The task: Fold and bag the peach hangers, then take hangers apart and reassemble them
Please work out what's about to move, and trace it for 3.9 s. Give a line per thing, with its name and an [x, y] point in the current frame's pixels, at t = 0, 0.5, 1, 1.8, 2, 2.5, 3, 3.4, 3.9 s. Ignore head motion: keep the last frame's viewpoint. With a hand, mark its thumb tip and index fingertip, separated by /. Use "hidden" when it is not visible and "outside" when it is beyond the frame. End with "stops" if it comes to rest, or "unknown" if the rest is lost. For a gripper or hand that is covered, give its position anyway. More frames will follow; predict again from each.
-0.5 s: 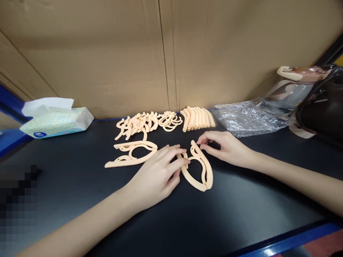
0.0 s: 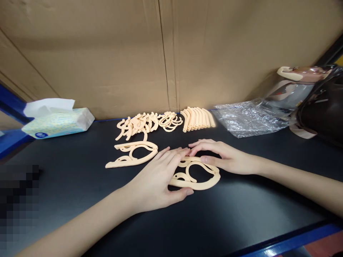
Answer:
peach folding hanger: [194, 173] [184, 156] [183, 155] [181, 161] [182, 162] [182, 162] [174, 153] [135, 149] [135, 150]
left hand: [190, 190]/[194, 153] [185, 172]/[182, 139] [185, 173]/[180, 138] [187, 177]/[186, 144] [187, 178]/[186, 144] [191, 186]/[187, 144] [180, 169]/[180, 133] [140, 155]/[143, 133] [133, 156]/[138, 134]
right hand: [200, 159]/[191, 157] [200, 147]/[205, 155] [201, 149]/[210, 156] [198, 157]/[209, 161] [197, 156]/[210, 161] [197, 157]/[209, 162] [204, 139]/[201, 153] [199, 150]/[198, 156] [198, 158]/[198, 163]

